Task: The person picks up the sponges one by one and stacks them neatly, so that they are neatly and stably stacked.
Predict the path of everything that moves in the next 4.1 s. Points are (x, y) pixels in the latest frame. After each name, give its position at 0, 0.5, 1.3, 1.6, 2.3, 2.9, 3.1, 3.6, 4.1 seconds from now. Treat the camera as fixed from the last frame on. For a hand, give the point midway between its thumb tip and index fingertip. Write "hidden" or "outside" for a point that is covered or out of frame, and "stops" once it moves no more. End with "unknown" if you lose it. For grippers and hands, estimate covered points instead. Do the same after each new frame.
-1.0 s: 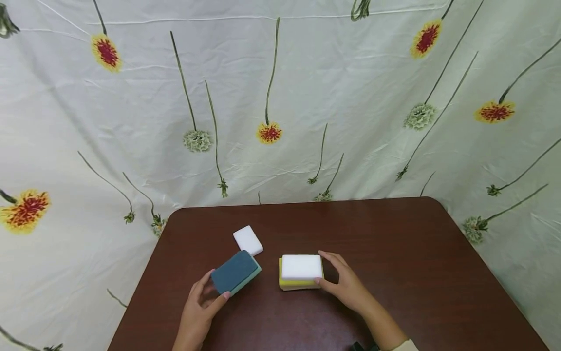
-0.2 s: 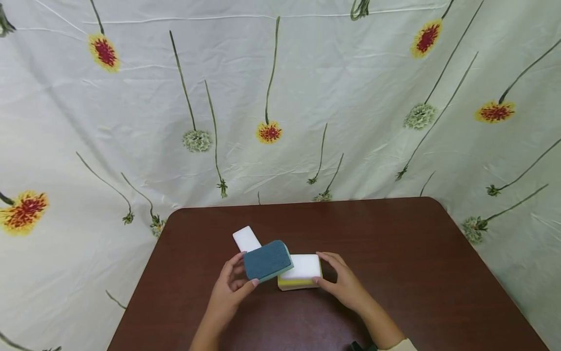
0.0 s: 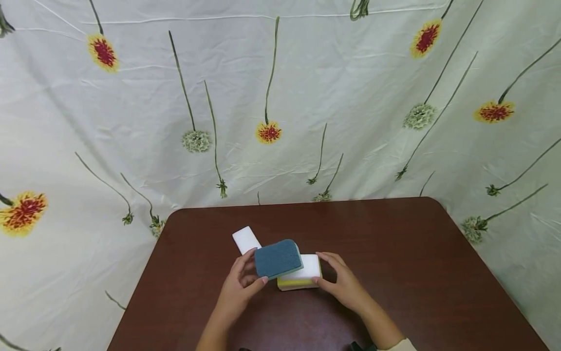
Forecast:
blue-green scouring sponge: (278, 259) (295, 259) stops
left hand: (252, 262) (270, 259) (273, 256) (273, 256) (273, 257) (273, 258) (274, 257) (269, 252) (251, 242)

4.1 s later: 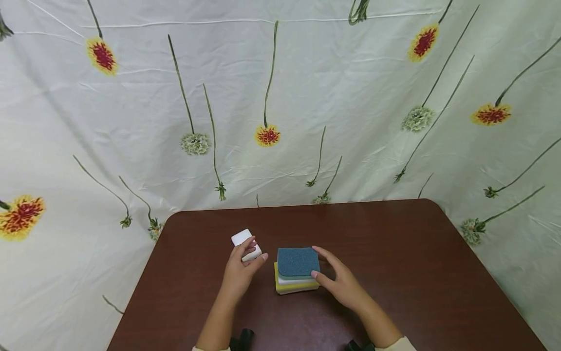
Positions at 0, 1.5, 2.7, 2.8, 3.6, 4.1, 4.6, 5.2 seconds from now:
white foam sponge: (246, 245) (249, 249) (250, 253) (250, 252) (251, 240) (257, 239) (272, 241) (290, 253)
left hand: (250, 244) (241, 253) (233, 259) (233, 257) (233, 247) (234, 247) (245, 245) (263, 253)

